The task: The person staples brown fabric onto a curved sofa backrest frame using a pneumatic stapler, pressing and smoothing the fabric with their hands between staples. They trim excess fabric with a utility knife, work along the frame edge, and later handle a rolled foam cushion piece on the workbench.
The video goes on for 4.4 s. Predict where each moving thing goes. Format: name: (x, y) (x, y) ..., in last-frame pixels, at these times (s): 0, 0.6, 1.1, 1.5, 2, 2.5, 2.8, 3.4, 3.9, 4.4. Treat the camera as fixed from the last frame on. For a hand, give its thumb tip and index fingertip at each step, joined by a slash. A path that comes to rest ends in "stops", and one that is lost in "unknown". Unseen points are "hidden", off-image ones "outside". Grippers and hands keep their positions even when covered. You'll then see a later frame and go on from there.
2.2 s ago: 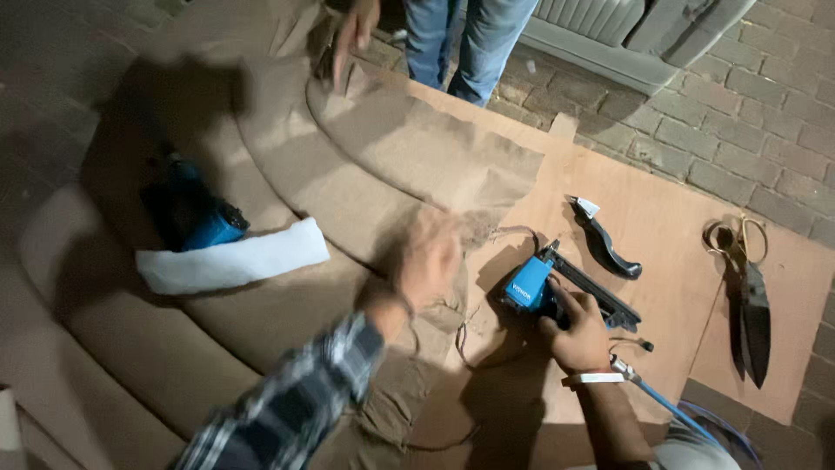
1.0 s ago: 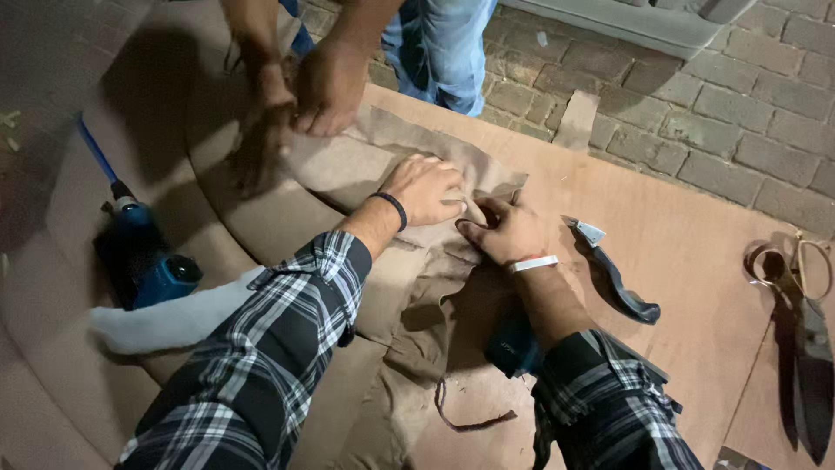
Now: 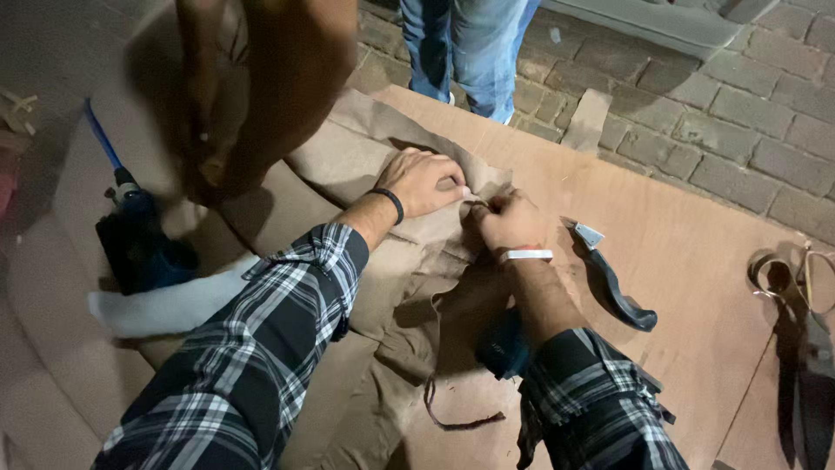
blue pneumatic stapler: (506, 347) (506, 347) (543, 341) (557, 267) (476, 159) (524, 199) (527, 199) (488, 174) (523, 270) (507, 292)
left hand: (465, 195)/(454, 188) (457, 172)/(452, 173) (459, 174)/(455, 175) (467, 173)/(463, 172) (464, 179)/(457, 176) (470, 181)/(464, 177) (469, 188)/(463, 187) (449, 181)/(445, 165) (461, 188)/(458, 185) (465, 185)/(461, 180)
right hand: (473, 204)/(495, 203) (507, 194)/(500, 201) (529, 378)/(572, 329) (563, 294)/(589, 262) (497, 175)/(525, 173) (525, 217)/(544, 209) (528, 224)/(550, 225) (497, 203)/(518, 197) (531, 319)/(534, 259) (472, 224)/(496, 196)

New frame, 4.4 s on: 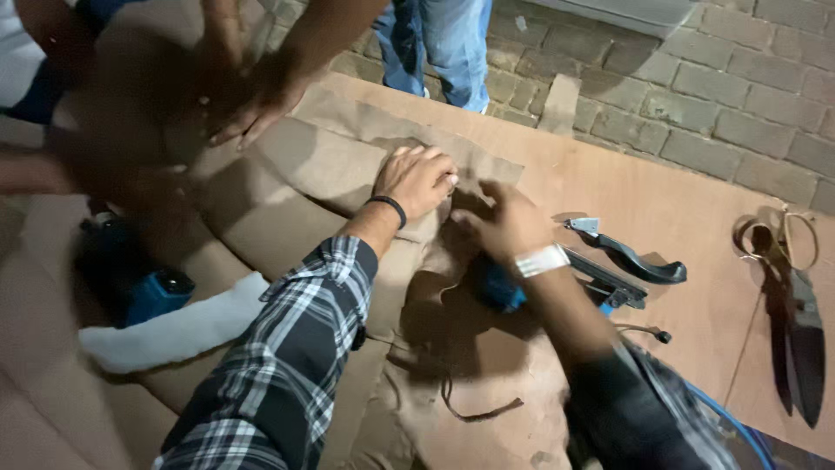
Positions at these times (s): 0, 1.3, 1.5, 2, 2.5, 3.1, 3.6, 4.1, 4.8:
blue pneumatic stapler: (541, 282) (541, 282) (541, 282) (541, 282) (541, 282) (541, 282) (542, 271) (472, 184) (468, 182)
left hand: (454, 179)/(448, 175) (457, 249)/(453, 210) (458, 244)/(457, 202) (446, 183)/(446, 165) (454, 178)/(445, 175) (473, 241)/(463, 191) (484, 245)/(472, 187) (508, 242)/(487, 216) (503, 258)/(481, 220)
right hand: (464, 218)/(484, 187) (460, 192)/(474, 187) (462, 188)/(472, 185) (478, 200)/(467, 182) (455, 193)/(467, 188) (477, 201)/(480, 185) (558, 300)/(576, 245) (503, 197)/(525, 183) (497, 189)/(521, 184)

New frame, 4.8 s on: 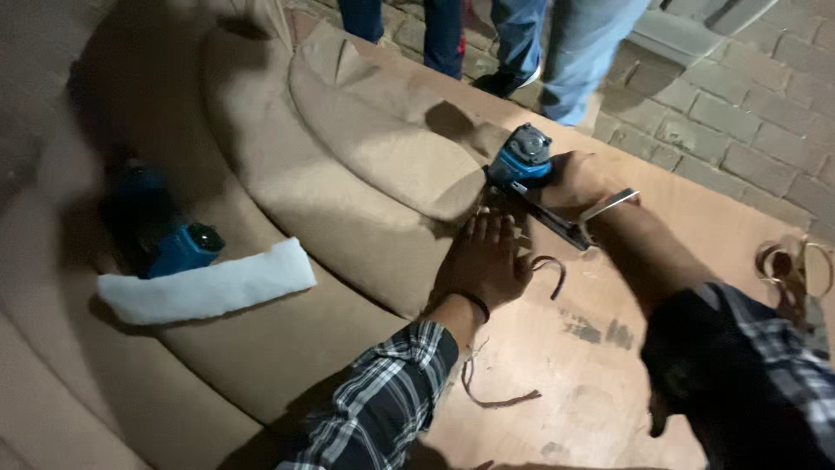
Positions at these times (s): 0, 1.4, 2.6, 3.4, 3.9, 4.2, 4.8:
blue pneumatic stapler: (532, 172) (504, 209) (563, 191) (570, 218) (586, 299) (577, 287) (581, 279)
left hand: (523, 257)/(504, 217) (499, 283)/(486, 245) (509, 280)/(495, 234) (494, 272)/(487, 238) (465, 318)/(451, 271) (431, 426)/(391, 358) (438, 437)/(401, 358)
right hand: (526, 188)/(547, 187) (501, 230)/(521, 212) (555, 213)/(574, 201) (560, 229)/(578, 226) (539, 306)/(561, 299) (526, 291)/(545, 283) (546, 286)/(577, 282)

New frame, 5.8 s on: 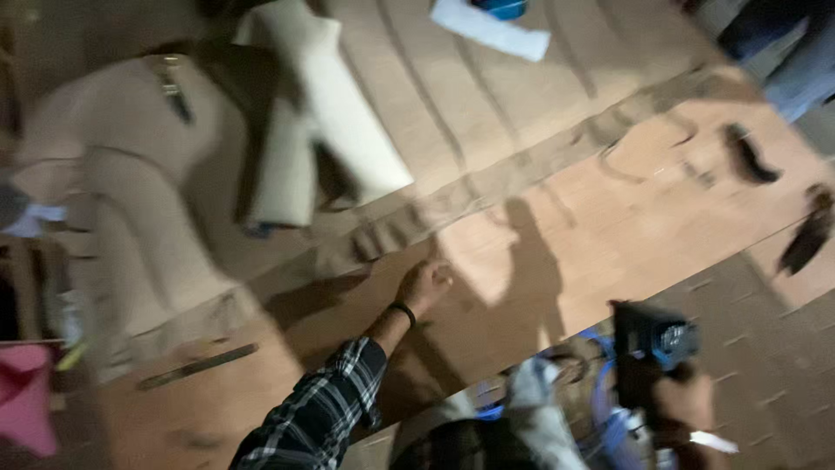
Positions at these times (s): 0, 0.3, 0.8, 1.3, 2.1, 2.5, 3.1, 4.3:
blue pneumatic stapler: (652, 355) (611, 343) (548, 324) (494, 327) (382, 364) (302, 310) (321, 311) (428, 263)
left hand: (449, 281)/(447, 266) (366, 299)/(366, 290) (352, 335)/(353, 323) (315, 336)/(317, 325) (299, 305)/(294, 294) (322, 321)/(320, 301) (287, 338)/(291, 339) (357, 321)/(363, 317)
right hand: (659, 383)/(659, 377) (606, 356)/(604, 350) (535, 338)/(547, 334) (482, 347)/(483, 332) (365, 391)/(387, 384) (292, 321)/(312, 323) (311, 322)/(337, 326) (417, 272)/(424, 275)

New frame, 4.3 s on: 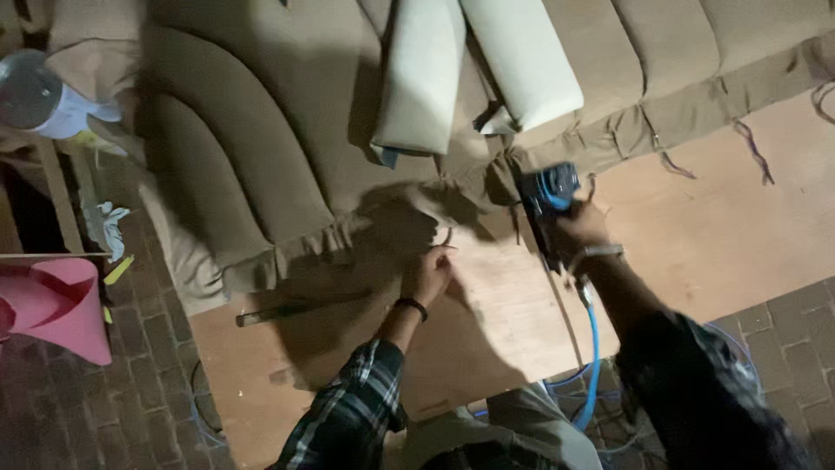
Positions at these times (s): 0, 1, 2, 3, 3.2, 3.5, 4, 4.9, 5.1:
blue pneumatic stapler: (551, 206) (676, 284) outside outside outside outside outside outside outside
left hand: (445, 262)/(449, 259) (489, 247)/(498, 244) (636, 373)/(649, 378) (666, 299)/(672, 299) (640, 251)/(639, 249) (612, 163)/(607, 155) (584, 158)/(580, 158) (722, 415)/(718, 407) outside
right hand: (538, 215)/(540, 219) (627, 282)/(630, 278) outside outside/(822, 465) outside/(821, 444) (803, 368)/(783, 366) (781, 386)/(768, 391) outside outside

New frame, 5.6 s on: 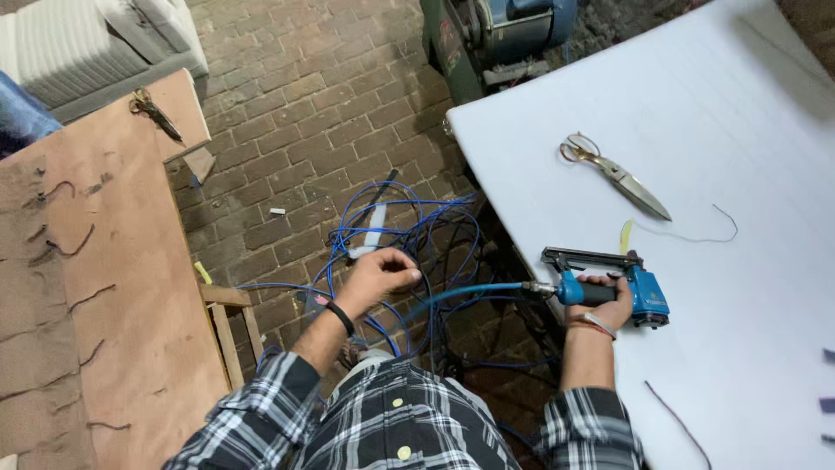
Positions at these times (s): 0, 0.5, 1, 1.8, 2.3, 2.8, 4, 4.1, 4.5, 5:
blue pneumatic stapler: (613, 287) (610, 253) (516, 269) stops
left hand: (416, 274)/(412, 271) (368, 272)/(371, 271) (310, 283)/(311, 283) (290, 295)/(291, 291) (294, 286)/(294, 282) (280, 284)/(282, 285) (293, 282)/(296, 283) stops
right hand: (626, 280)/(615, 279) (619, 237)/(604, 238) (406, 264)/(410, 275) (288, 281)/(281, 281) (300, 274)/(303, 281) (293, 278)/(292, 282) (304, 272)/(305, 277) stops

